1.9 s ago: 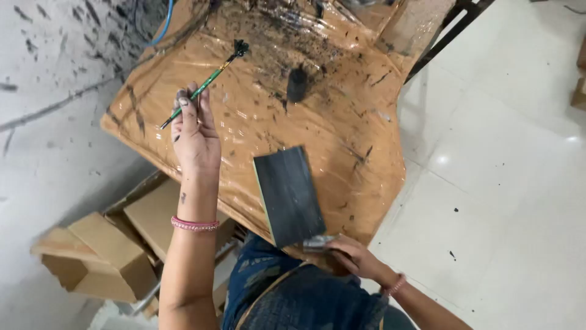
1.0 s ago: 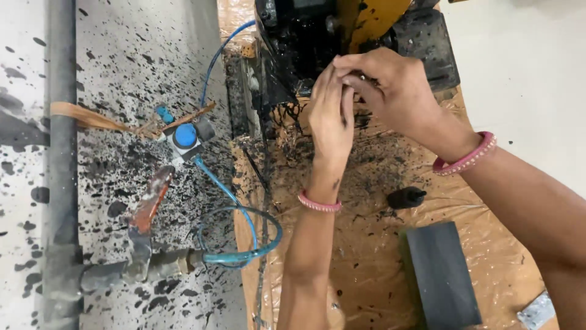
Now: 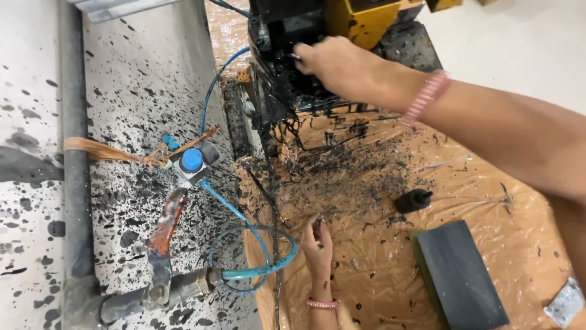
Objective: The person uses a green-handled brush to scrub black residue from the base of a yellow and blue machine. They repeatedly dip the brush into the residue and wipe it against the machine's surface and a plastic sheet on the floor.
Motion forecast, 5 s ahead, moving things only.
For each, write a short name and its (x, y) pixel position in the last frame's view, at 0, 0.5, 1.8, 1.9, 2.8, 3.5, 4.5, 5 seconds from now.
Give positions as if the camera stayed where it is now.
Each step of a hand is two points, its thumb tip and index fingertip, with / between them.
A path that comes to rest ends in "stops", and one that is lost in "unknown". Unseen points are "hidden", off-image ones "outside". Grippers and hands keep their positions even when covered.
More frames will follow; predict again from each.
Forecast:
green-handled brush: (297, 58) (285, 57) (300, 88) (317, 90) (335, 79) (347, 92) (295, 55) (298, 71)
right hand: (313, 63)/(310, 58) (279, 71)/(285, 50) (299, 94)/(302, 91) (315, 98)/(312, 96) (330, 92)/(337, 95) (340, 99)/(331, 96) (294, 70)/(302, 65) (321, 69)/(312, 77)

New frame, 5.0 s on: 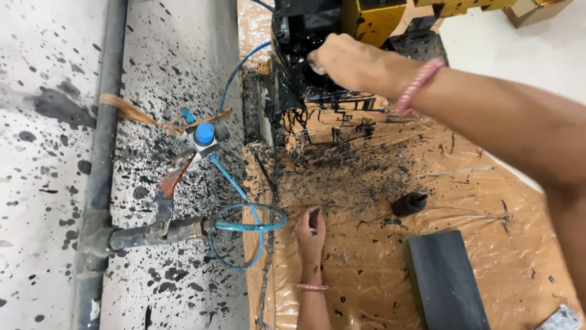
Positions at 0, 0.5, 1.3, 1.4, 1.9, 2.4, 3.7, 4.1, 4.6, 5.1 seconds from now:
green-handled brush: (311, 62) (290, 57) (288, 36) (286, 38) (281, 22) (319, 74) hidden hidden hidden hidden
right hand: (333, 62)/(325, 69) (310, 59)/(310, 66) (300, 41)/(303, 46) (305, 39)/(293, 35) (285, 31)/(289, 31) (335, 74)/(330, 82) (335, 65)/(354, 70) (334, 74)/(348, 71) (323, 73)/(337, 73) (320, 59)/(343, 64)

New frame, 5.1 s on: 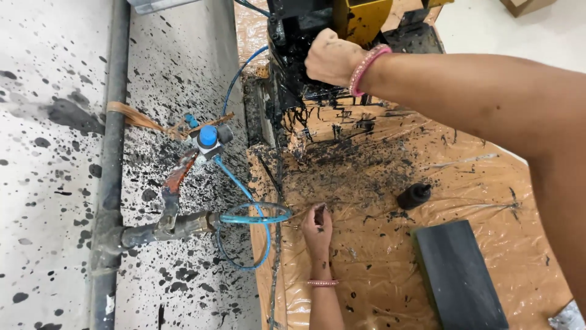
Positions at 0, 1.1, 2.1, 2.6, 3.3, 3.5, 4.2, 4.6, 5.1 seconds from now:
right hand: (319, 57)/(342, 60) (331, 76)/(338, 72) (358, 65)/(367, 58) (345, 74)/(350, 67) (333, 59)/(346, 49) (339, 68)/(349, 64) (332, 65)/(341, 61) (340, 69)/(351, 62) (336, 70)/(344, 67)

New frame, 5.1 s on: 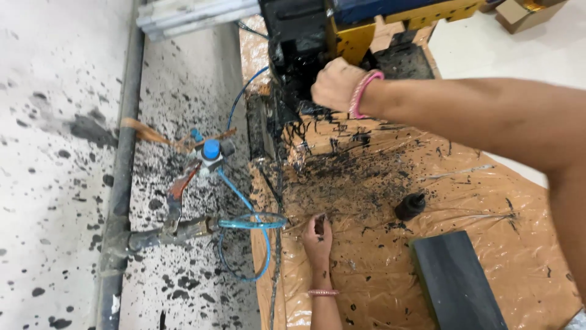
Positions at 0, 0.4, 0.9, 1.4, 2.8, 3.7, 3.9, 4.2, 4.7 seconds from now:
right hand: (331, 89)/(339, 87) (338, 97)/(347, 97) (339, 96)/(347, 92) (322, 79)/(328, 80) (323, 85)/(327, 80) (332, 97)/(340, 91) (327, 85)/(334, 83) (326, 82)/(332, 80) (318, 81)/(326, 79)

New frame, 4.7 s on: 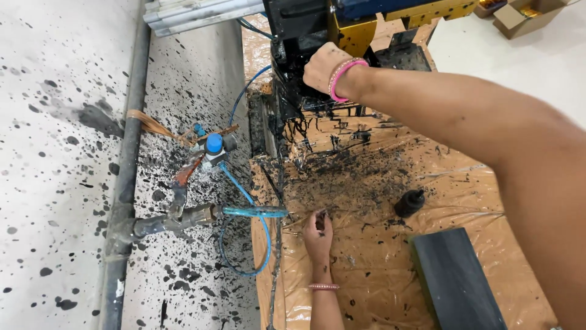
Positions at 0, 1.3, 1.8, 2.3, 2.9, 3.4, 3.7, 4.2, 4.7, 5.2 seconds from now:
green-handled brush: hidden hidden hidden hidden hidden hidden hidden (348, 84) (359, 155) (357, 156)
left hand: (326, 216)/(323, 211) (326, 215)/(322, 209) (327, 215)/(322, 208) (327, 216)/(323, 211) (331, 218)/(326, 212) (330, 218)/(324, 211) (330, 218)/(326, 211) (329, 216)/(325, 210) (356, 165)/(365, 166) (349, 158)/(356, 166)
right hand: (322, 80)/(329, 78) (320, 83)/(325, 76) (329, 85)/(334, 81) (323, 87)/(328, 82) (340, 90)/(348, 85) (339, 90)/(350, 85) (330, 84)/(341, 84) (367, 95)/(366, 83) (374, 173)/(371, 155) (371, 192)/(372, 152)

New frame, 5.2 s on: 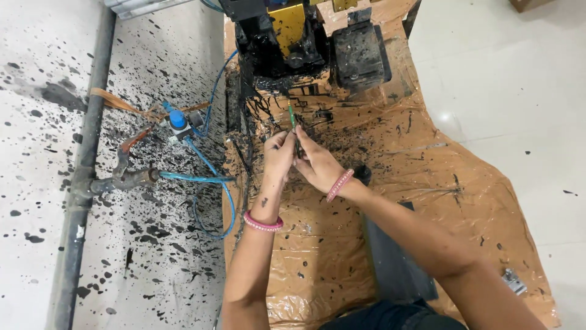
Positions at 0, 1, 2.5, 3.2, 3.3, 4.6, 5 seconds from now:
green-handled brush: (294, 128) (276, 65) hidden (273, 78) (272, 71) (264, 77) hidden
small black squeeze bottle: (362, 174) (362, 174) (362, 174) (362, 174) (362, 174) (362, 177) (342, 158)
left hand: (292, 132)/(299, 139) (266, 76)/(268, 79) (258, 72)/(259, 78) (260, 86)/(262, 88) (260, 81)/(262, 84) (251, 84)/(252, 87) (253, 70)/(255, 73)
right hand: (300, 161)/(301, 124) (423, 181)/(433, 159) (407, 161)/(406, 147) (404, 163)/(403, 149) (404, 164)/(402, 150) (358, 193)/(373, 157) (339, 171)/(344, 153)

